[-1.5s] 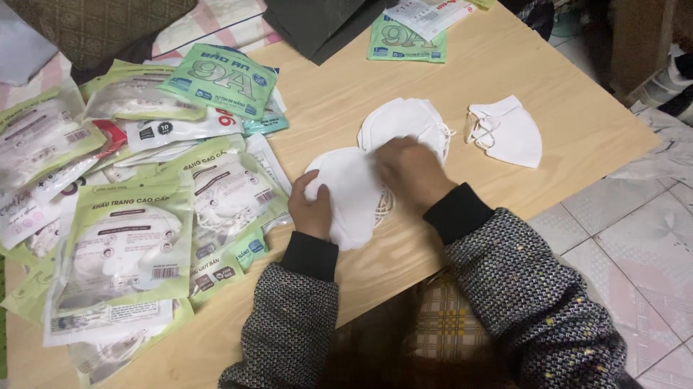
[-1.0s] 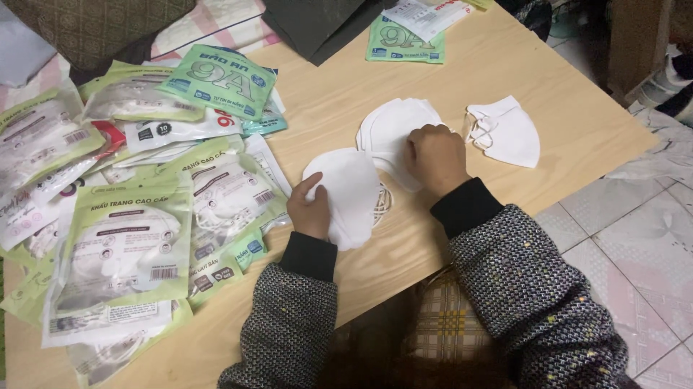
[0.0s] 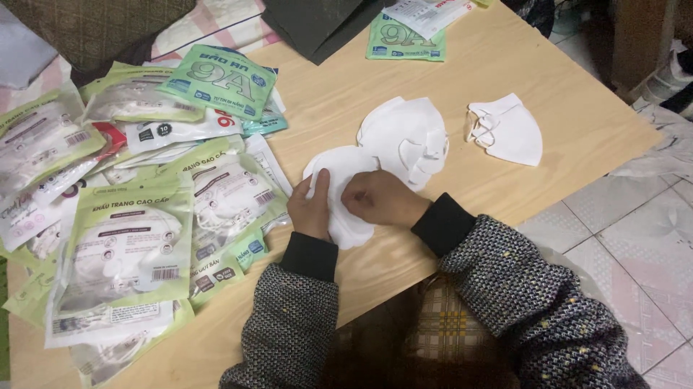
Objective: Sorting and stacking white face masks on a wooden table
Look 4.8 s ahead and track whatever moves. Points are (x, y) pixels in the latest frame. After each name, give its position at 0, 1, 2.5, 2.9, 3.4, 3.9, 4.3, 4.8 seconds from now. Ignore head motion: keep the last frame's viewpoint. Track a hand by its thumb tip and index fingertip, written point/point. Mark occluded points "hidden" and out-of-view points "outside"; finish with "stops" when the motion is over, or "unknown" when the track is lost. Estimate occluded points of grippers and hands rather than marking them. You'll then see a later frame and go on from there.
white face mask: (401, 132) (355, 158) hidden hidden hidden hidden hidden hidden
white face mask: hidden hidden (346, 161) (345, 183) (345, 183) hidden hidden hidden
white face mask: hidden hidden (397, 120) (391, 134) (386, 125) (345, 189) (345, 189) hidden
white face mask: hidden hidden hidden hidden hidden (387, 132) (389, 133) (350, 160)
left hand: (325, 171)/(319, 172) (313, 166)/(321, 176) (307, 170)/(314, 167) (320, 184)/(300, 167) (320, 179)/(318, 170) (318, 182)/(308, 170) (320, 188)/(315, 172) (315, 169)/(318, 169)
right hand: (348, 203)/(344, 200) (379, 146)/(382, 144) (373, 151)/(372, 146) (412, 146)/(427, 120) (405, 124)/(413, 124) (403, 138)/(409, 128) (417, 137)/(423, 132) (381, 155)/(382, 154)

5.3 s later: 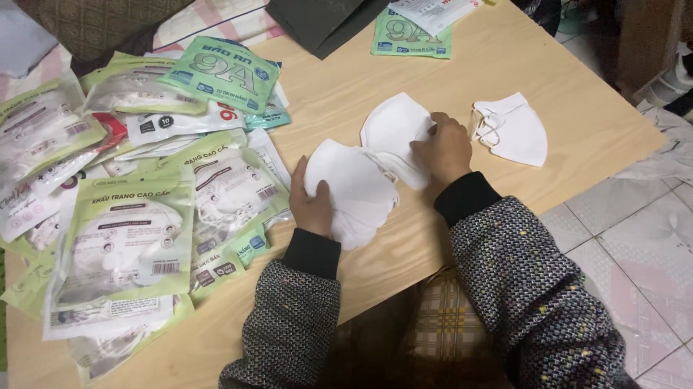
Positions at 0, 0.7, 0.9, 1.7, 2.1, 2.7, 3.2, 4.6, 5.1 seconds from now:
white face mask: (395, 130) (357, 163) (359, 169) (356, 185) (356, 185) hidden hidden hidden hidden
white face mask: hidden (400, 122) (400, 122) (414, 114) (418, 117) (345, 167) (350, 175) hidden hidden
white face mask: hidden hidden hidden hidden hidden (419, 122) (414, 115) (348, 174) hidden
white face mask: hidden hidden hidden hidden hidden hidden hidden (414, 118) (354, 172)
left hand: (320, 180)/(301, 157) (323, 166)/(320, 166) (320, 173)/(318, 171) (324, 182)/(328, 172) (327, 183)/(330, 172) (310, 158)/(326, 158) (328, 175)/(328, 174) (322, 172)/(317, 171) (314, 155)/(315, 163)
right hand: (416, 144)/(433, 118) (376, 162)/(382, 164) (385, 153)/(383, 152) (415, 152)/(413, 145) (435, 135)/(430, 124) (355, 197)/(345, 193) (435, 150)/(433, 140) (434, 140)/(435, 134) (371, 166)/(374, 160)

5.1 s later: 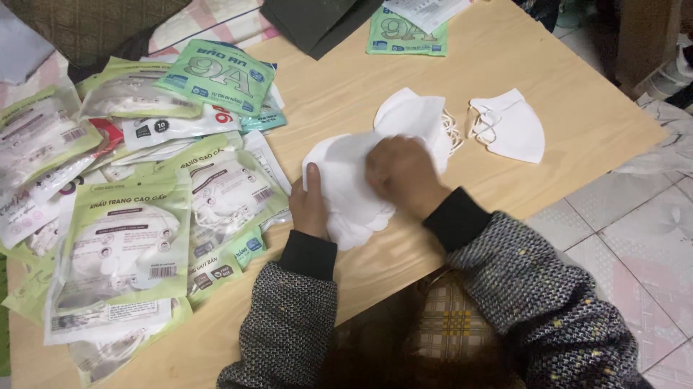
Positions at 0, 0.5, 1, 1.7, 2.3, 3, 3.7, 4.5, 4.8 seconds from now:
white face mask: (412, 117) (403, 127) (405, 129) (351, 175) (351, 180) hidden hidden hidden hidden
white face mask: hidden hidden hidden (413, 118) (404, 123) (344, 161) (347, 162) hidden hidden
white face mask: hidden hidden hidden hidden hidden (409, 123) (405, 122) (336, 160) (338, 166)
left hand: (310, 157)/(312, 165) (322, 175)/(319, 173) (328, 174)/(326, 169) (319, 177)/(317, 170) (322, 181)/(320, 166) (316, 176)/(320, 174) (319, 180)/(318, 181) (301, 164)/(325, 177) (321, 176)/(320, 177)
right hand: (369, 167)/(372, 161) (417, 139)/(441, 111) (430, 122)/(434, 118) (371, 136)/(368, 134) (427, 137)/(428, 135) (367, 158)/(367, 157) (423, 152)/(422, 146) (371, 189)/(364, 188) (388, 153)/(382, 149)

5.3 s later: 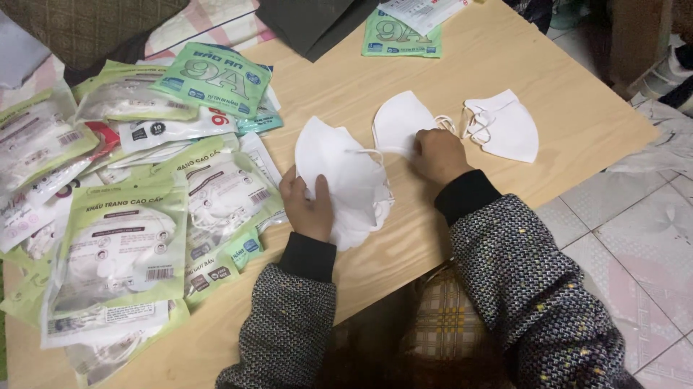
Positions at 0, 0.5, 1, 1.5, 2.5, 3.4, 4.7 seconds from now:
white face mask: (403, 122) (359, 119) (330, 162) (331, 163) hidden hidden hidden
white face mask: hidden (404, 117) (404, 117) (401, 123) (336, 162) hidden hidden
white face mask: hidden hidden hidden hidden (401, 127) (326, 151) hidden
stack of white face masks: (354, 211) (354, 211) (354, 211) (354, 211) (354, 211) (354, 211) (403, 121)
left hand: (320, 177)/(311, 176) (324, 178)/(305, 164) (317, 177)/(316, 175) (316, 181)/(314, 180) (317, 175)/(317, 170) (324, 174)/(318, 159) (325, 181)/(314, 173)
right hand: (419, 155)/(419, 150) (391, 142)/(385, 132) (373, 154)/(365, 150) (418, 155)/(415, 146) (411, 157)/(412, 142) (350, 172)/(345, 164) (412, 141)/(413, 129)

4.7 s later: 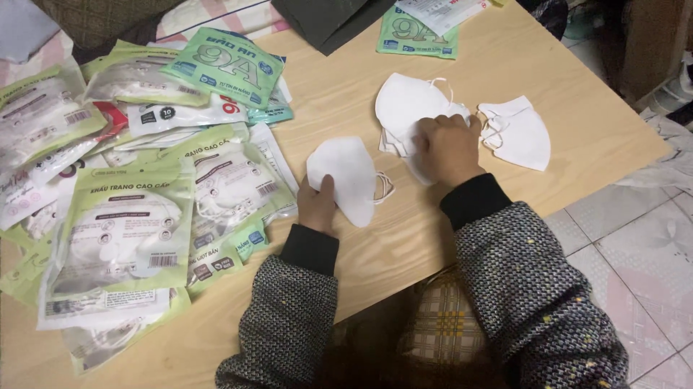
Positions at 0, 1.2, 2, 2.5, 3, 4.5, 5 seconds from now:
stack of white face masks: (415, 119) (313, 171) stops
white face mask: (344, 178) (330, 185) hidden hidden hidden hidden hidden
white face mask: (414, 108) (339, 172) (341, 184) hidden hidden hidden hidden
white face mask: hidden (397, 111) (405, 108) (343, 169) (346, 178) hidden hidden
white face mask: hidden hidden hidden (415, 125) (411, 115) (320, 193) (320, 193)
white face mask: hidden hidden hidden hidden hidden (405, 158) (372, 145)
left hand: (330, 175)/(320, 167) (313, 162)/(313, 155) (325, 183)/(293, 153) (346, 181)/(328, 160) (320, 175)/(308, 153) (325, 177)/(312, 166) (319, 158)/(322, 157)
right hand: (420, 140)/(422, 128) (345, 187)/(352, 183) (401, 128)/(405, 127) (344, 179)/(339, 172) (438, 116)/(438, 114) (417, 148)/(428, 128) (400, 118)/(399, 117)

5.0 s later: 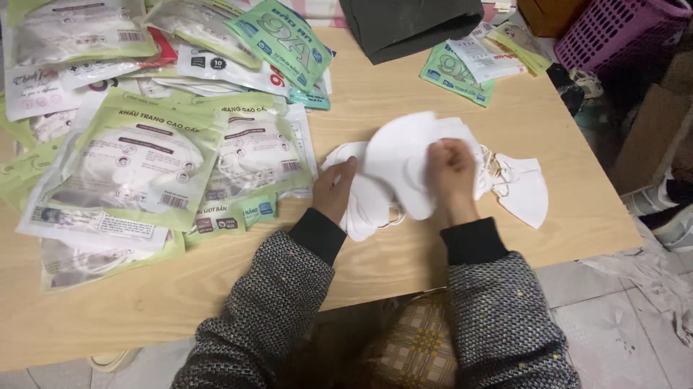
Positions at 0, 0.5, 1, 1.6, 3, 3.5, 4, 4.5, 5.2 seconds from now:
white face mask: (403, 160) (368, 184) (368, 184) hidden hidden hidden hidden hidden hidden
white face mask: hidden (445, 144) (446, 145) (369, 185) hidden hidden hidden hidden hidden
white face mask: hidden hidden hidden hidden (442, 150) (446, 147) (377, 173) (384, 179) (384, 179)
left hand: (353, 156)/(351, 156) (343, 175)/(332, 151) (346, 176)/(351, 165) (348, 171)/(344, 167) (358, 168)/(350, 175) (352, 176)/(349, 178) (360, 165)/(352, 178) (356, 172)/(351, 176) (361, 174)/(356, 178)
right hand: (437, 144)/(436, 143) (437, 180)/(448, 165) (454, 172)/(454, 169) (396, 176)/(392, 170) (446, 185)/(444, 170) (445, 173)/(446, 168) (374, 193)/(374, 191) (443, 182)/(448, 164) (445, 168)/(445, 166)

